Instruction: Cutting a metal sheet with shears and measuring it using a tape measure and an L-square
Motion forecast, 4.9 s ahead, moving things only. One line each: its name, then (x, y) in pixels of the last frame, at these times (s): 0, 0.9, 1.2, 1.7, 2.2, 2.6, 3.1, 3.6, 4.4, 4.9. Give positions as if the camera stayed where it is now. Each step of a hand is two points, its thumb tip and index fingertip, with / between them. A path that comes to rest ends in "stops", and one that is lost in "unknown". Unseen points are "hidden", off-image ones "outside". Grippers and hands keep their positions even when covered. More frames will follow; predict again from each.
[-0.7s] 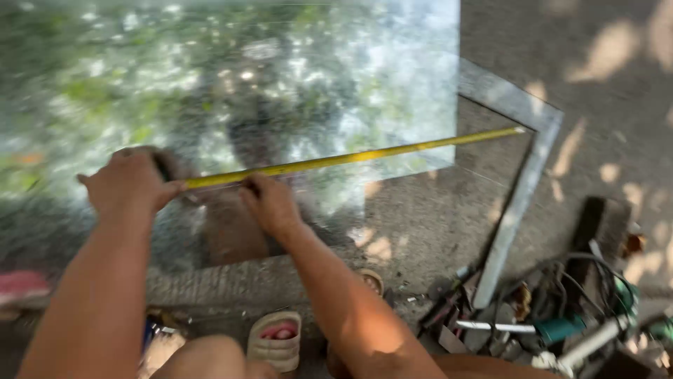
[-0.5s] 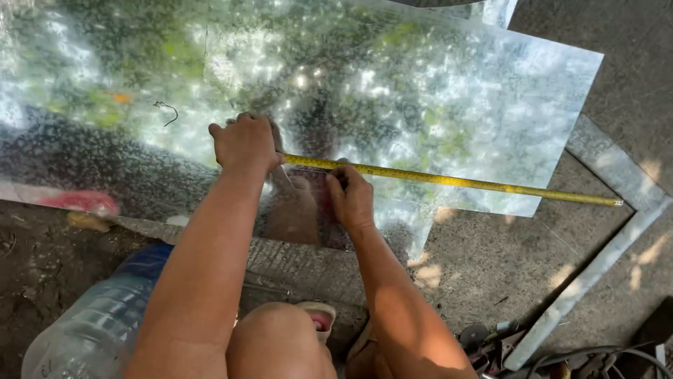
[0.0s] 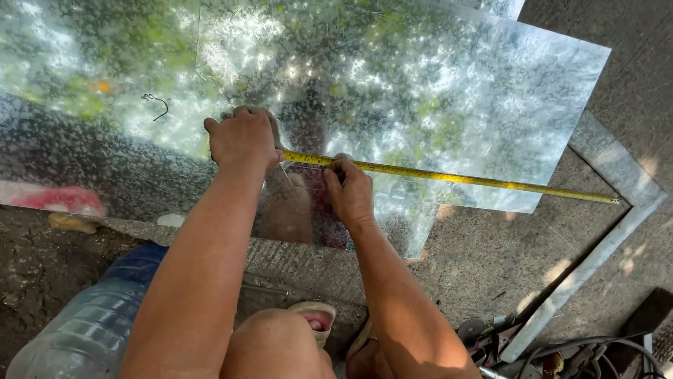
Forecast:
tape measure with yellow blade: (278, 154) (283, 141) (284, 145) (283, 143) (283, 149) (283, 146) (284, 145) (283, 147) (282, 140) (282, 146)
right hand: (327, 172)/(328, 171) (332, 163)/(334, 161) (332, 163)/(334, 162) (328, 167)/(332, 169) (318, 166)/(323, 166) (317, 164)/(320, 167) (299, 195)/(301, 196) (314, 164)/(318, 165) (313, 181)/(316, 182) (303, 163)/(307, 163)

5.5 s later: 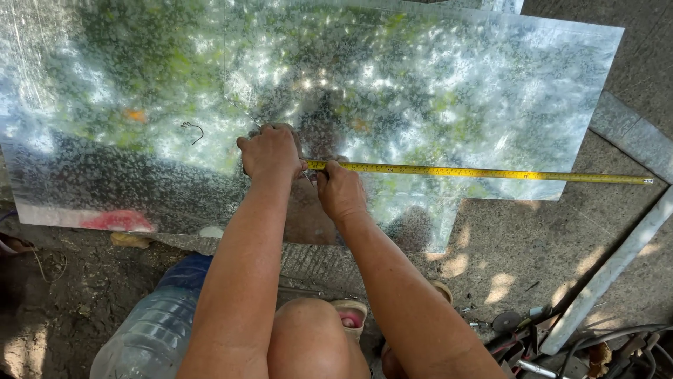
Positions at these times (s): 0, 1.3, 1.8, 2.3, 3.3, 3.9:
tape measure with yellow blade: (302, 163) (283, 151) (402, 195) (423, 212) (489, 276) (460, 275)
metal L-square: (663, 211) (663, 211) (663, 211) outside outside (511, 65)
left hand: (289, 159)/(272, 130) (294, 158)/(275, 140) (394, 204)/(378, 194) (420, 223)/(400, 203) (447, 215)/(439, 179) (440, 216)/(445, 207)
right hand: (317, 191)/(322, 192) (528, 188)/(526, 183) (568, 315)/(608, 328) (592, 323)/(607, 323) (530, 260)/(564, 259) (451, 275)/(459, 265)

